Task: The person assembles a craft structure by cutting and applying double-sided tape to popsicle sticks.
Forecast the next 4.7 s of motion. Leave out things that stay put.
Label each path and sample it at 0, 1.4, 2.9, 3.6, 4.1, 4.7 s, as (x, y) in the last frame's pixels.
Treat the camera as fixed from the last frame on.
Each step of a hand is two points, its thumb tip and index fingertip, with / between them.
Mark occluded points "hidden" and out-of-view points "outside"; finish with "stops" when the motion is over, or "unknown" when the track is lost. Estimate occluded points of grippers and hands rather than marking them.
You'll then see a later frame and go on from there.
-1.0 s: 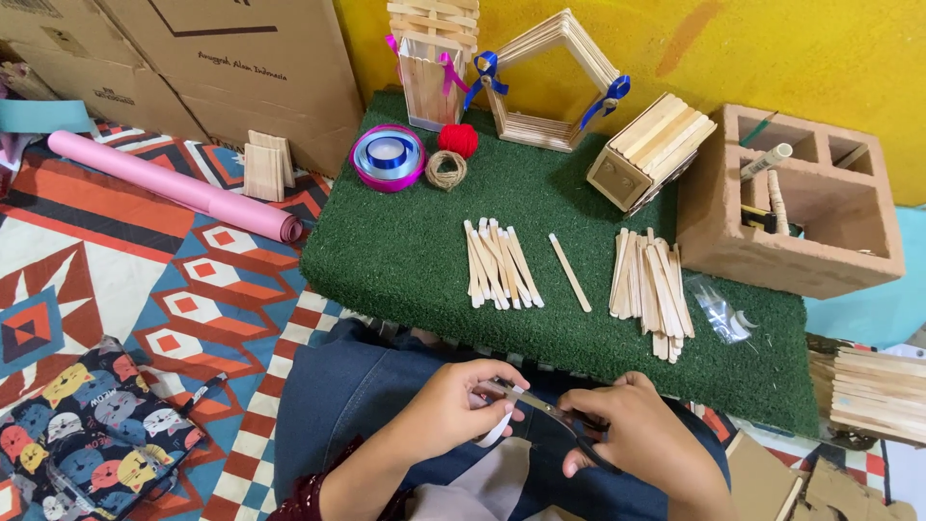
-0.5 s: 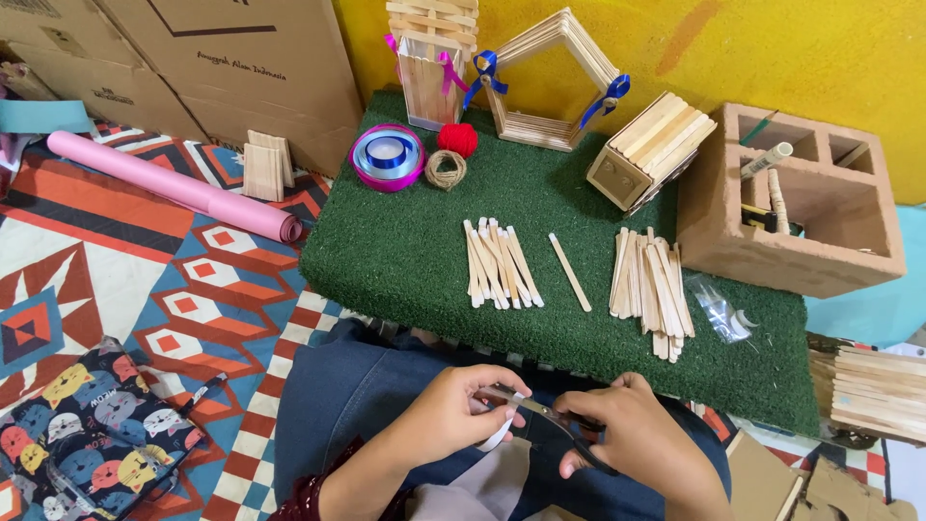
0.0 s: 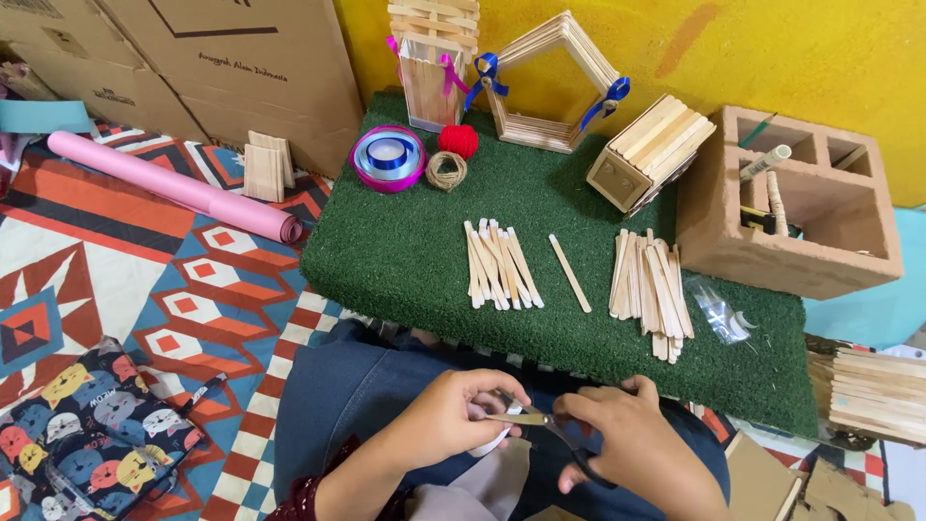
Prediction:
black-handled scissors: (551, 423) (566, 313) stops
white double-sided tape roll: (491, 430) (517, 389) (494, 390) (495, 386) (486, 374) (482, 364)
left hand: (505, 433)/(524, 407) (513, 412)/(513, 324) (506, 392)/(521, 356) (526, 413)/(534, 375) (531, 409)/(527, 402) (523, 400)/(526, 392)
right hand: (565, 504)/(560, 422) (525, 362)/(528, 359) (689, 320)/(720, 305) (550, 398)/(549, 394) (542, 392)/(537, 384) (542, 391)/(537, 382)

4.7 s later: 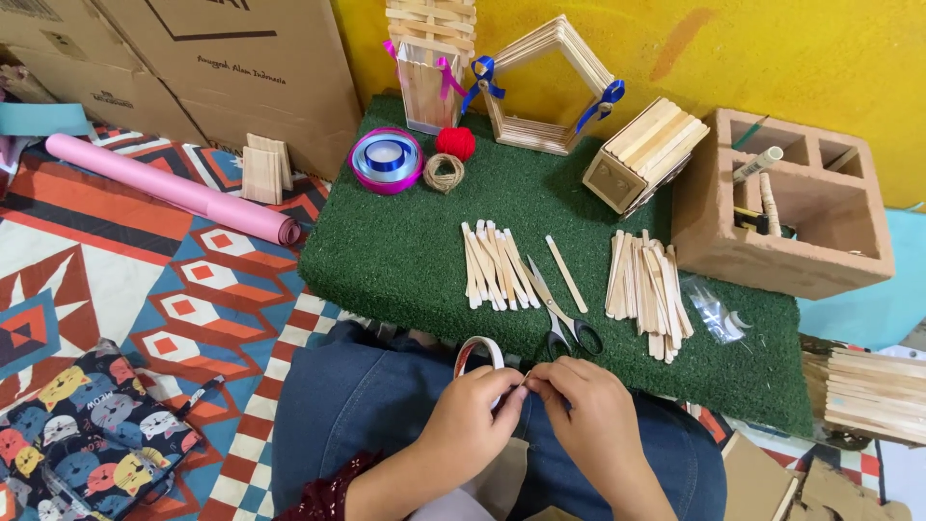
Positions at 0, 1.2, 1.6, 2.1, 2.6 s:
white double-sided tape roll: (479, 363) (473, 353) (474, 353) (484, 348) (478, 342)
wooden popsicle stick: (509, 405) (496, 396) (547, 311) (549, 273) (549, 273)
left hand: (520, 398)/(523, 390) (500, 371)/(508, 364) (487, 364)/(486, 312) (487, 382)/(485, 308) (500, 396)/(496, 319)
right hand: (539, 389)/(534, 380) (496, 431)/(504, 392) (565, 354)/(563, 342) (553, 321)/(553, 314) (500, 376)/(508, 356)

